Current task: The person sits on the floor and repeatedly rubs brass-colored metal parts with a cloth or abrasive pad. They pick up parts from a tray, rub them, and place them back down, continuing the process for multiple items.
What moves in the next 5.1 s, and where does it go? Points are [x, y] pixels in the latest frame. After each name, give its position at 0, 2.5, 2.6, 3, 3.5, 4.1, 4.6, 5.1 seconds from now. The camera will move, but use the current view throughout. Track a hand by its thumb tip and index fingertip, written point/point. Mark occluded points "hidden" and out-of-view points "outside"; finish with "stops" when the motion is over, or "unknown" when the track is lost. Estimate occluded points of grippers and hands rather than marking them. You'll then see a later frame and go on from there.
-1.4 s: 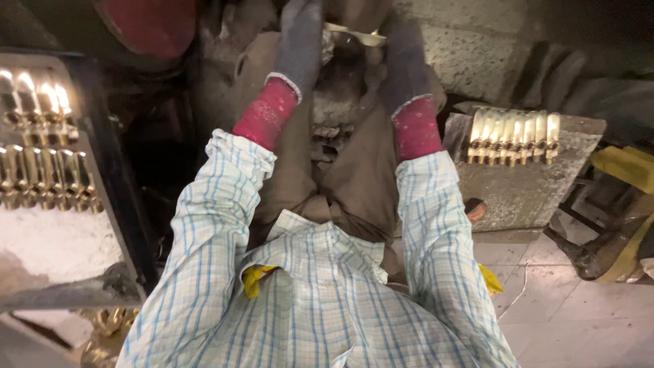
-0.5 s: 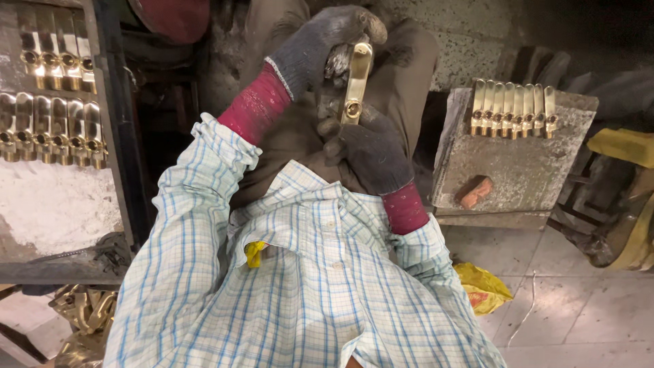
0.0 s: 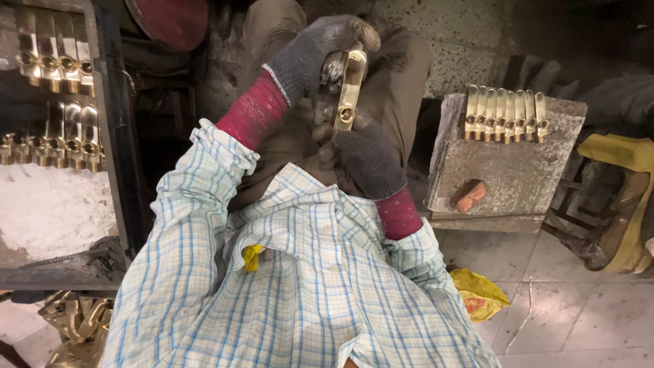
wad of powdery cotton rag: [331, 70] hidden hidden hidden hidden outside [363, 32] [384, 40]
left hand: [362, 59]/[373, 39] outside unknown
right hand: [337, 143]/[330, 130] [303, 104]/[297, 96] [300, 107]/[294, 103] [301, 110]/[298, 108] [322, 141]/[319, 133] [337, 43]/[332, 27] [381, 42]/[392, 29] [393, 36]/[393, 22]

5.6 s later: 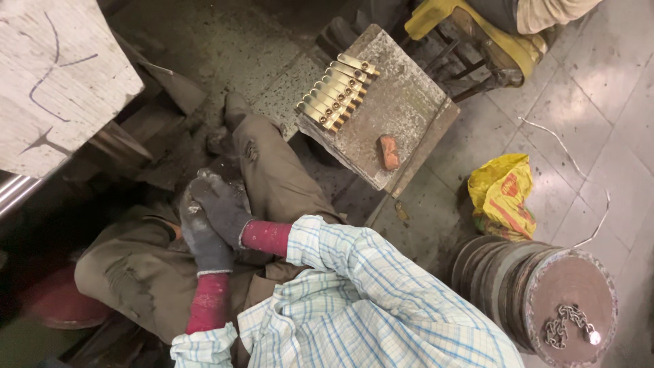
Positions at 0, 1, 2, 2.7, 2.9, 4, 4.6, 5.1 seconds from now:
wad of powdery cotton rag: [198, 213] [207, 218] [169, 228] [156, 241] [153, 239] [178, 220] [182, 210] [183, 208]
reddish-brown polishing compound bar: [388, 152] [384, 155] [198, 187] [176, 199] [169, 200] hidden [390, 166] [390, 166]
left hand: [196, 207]/[197, 191] [199, 213]/[203, 206] [165, 220]/[166, 203] [136, 218]/[146, 210] [143, 228]/[141, 219] [169, 210]/[174, 196] [177, 208]/[181, 182] [178, 207]/[179, 183]
right hand: [195, 194]/[195, 186] [374, 156]/[394, 156] [195, 208]/[172, 188] [150, 223]/[142, 210] [146, 229]/[145, 213] [363, 154]/[371, 144] [336, 138]/[337, 117] [334, 137]/[336, 116]

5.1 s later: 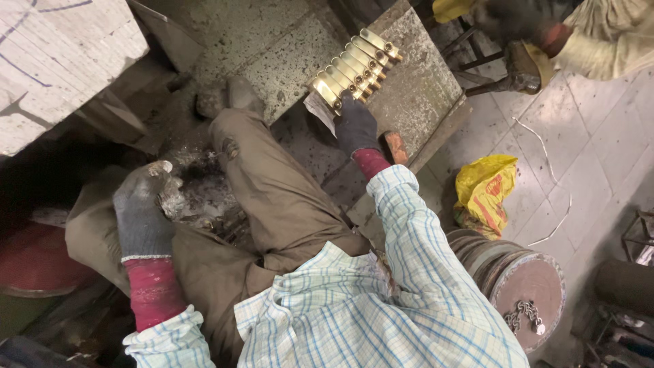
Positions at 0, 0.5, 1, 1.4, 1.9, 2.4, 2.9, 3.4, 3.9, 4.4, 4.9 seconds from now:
brass tap body: [327, 95] [328, 95] [327, 96] [328, 91] [292, 100] [201, 146] [169, 171] [155, 161] [159, 158] [157, 163] [157, 169]
wad of powdery cotton rag: [172, 195] [171, 197] [170, 198] [136, 219] [112, 269] [91, 316] [114, 267] [111, 214] [109, 221] [101, 238] [110, 238]
left hand: [167, 194]/[167, 168] [162, 186]/[168, 169] [164, 193]/[168, 175] [138, 208]/[138, 196] [134, 267]/[137, 263] [65, 318]/[70, 306] [76, 254]/[90, 238] [71, 203]/[81, 197] [67, 210]/[85, 207] [56, 230]/[79, 228] [64, 231]/[78, 230]
right hand: [339, 117]/[343, 94] [339, 118]/[341, 92] [340, 117]/[345, 99] [349, 108]/[356, 94] [325, 111]/[336, 83] [228, 179]/[222, 180] [166, 209]/[154, 205] [127, 231]/[121, 220] [129, 214]/[128, 212] [142, 196]/[125, 194] [162, 208]/[144, 191]

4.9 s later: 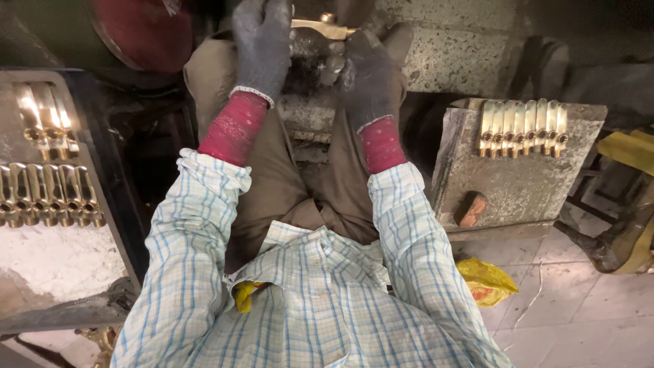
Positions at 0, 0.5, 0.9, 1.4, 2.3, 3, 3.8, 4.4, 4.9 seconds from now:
brass tap body: [322, 28] [358, 101] [346, 81] [353, 13] [341, 10] [336, 32] [326, 25] [329, 30] [320, 42]
wad of powdery cotton rag: [292, 43] [283, 87] [305, 95] [326, 50] [320, 36] [311, 44] [319, 39] [315, 36] [292, 46]
left hand: outside/[281, 10] [273, 65]/[295, 66] [316, 63]/[328, 63] [326, 16]/[329, 10] [306, 5]/outside [298, 2]/[314, 19] [305, 4]/[316, 21] [309, 9]/[321, 19] [287, 5]/[305, 8]
right hand: [340, 65]/[345, 37] [382, 80]/[348, 68] [373, 94]/[367, 79] [384, 2]/outside [377, 12]/outside [350, 49]/[351, 47] [320, 30]/[318, 30] [322, 45]/[325, 40] [328, 72]/[325, 66]

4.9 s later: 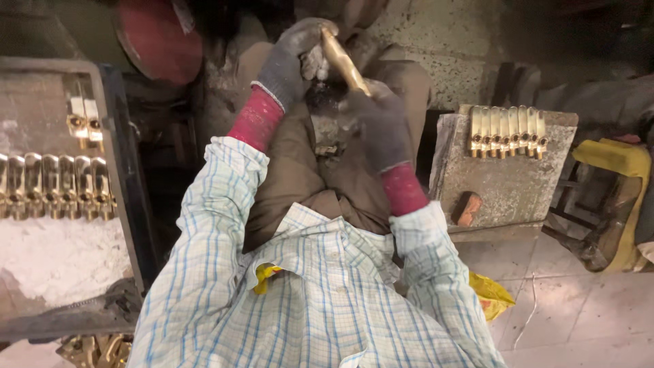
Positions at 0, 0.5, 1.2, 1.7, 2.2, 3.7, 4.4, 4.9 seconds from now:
brass tap body: [344, 61] [354, 45] [360, 41] [364, 47] [356, 50] [335, 46] [357, 61] [355, 38]
wad of powdery cotton rag: [315, 63] [333, 53] [338, 50] [347, 55] [338, 54] [320, 56] [319, 84] [325, 64]
left hand: [314, 27]/[330, 30] [320, 26]/[332, 30] [341, 32]/[346, 40] [345, 41]/[346, 44] [327, 28]/[342, 36] [309, 27]/[318, 34] [318, 51]/[330, 46] [311, 33]/[322, 34]
right hand: [353, 87]/[349, 83] [361, 68]/[369, 59] [370, 59]/[375, 41] [370, 61]/[378, 43] [361, 67]/[369, 51] [346, 53]/[339, 49] [386, 71]/[383, 61] [389, 33]/[388, 33]

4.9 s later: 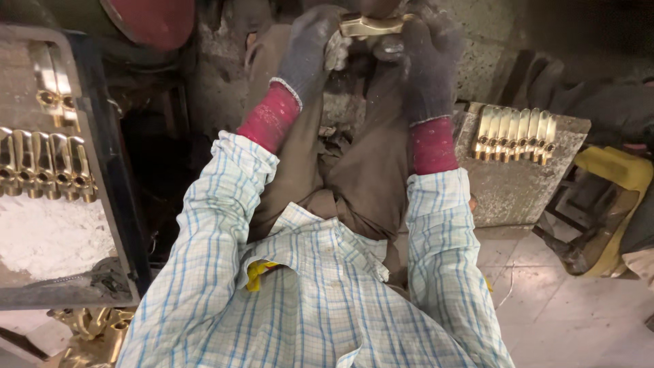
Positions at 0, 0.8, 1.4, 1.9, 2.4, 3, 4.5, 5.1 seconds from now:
brass tap body: [372, 26] [380, 23] [359, 25] [368, 47] [357, 45] [355, 30] [380, 54] [374, 48]
wad of powdery cotton rag: [337, 51] [341, 48] [332, 47] hidden hidden [321, 56] [361, 53] [354, 39]
left hand: [324, 16]/[336, 17] [345, 20]/[350, 5] [332, 21]/[336, 15] [345, 39]/[346, 29] [330, 35]/[328, 23] [322, 13]/[327, 25] [361, 20]/[372, 31] [357, 56]/[356, 32]
right hand: [410, 24]/[410, 23] [399, 57]/[407, 25] [365, 53]/[377, 31] [366, 67]/[386, 54] [366, 67]/[392, 50] [357, 54]/[378, 35] [368, 83]/[372, 73] [361, 55]/[370, 54]

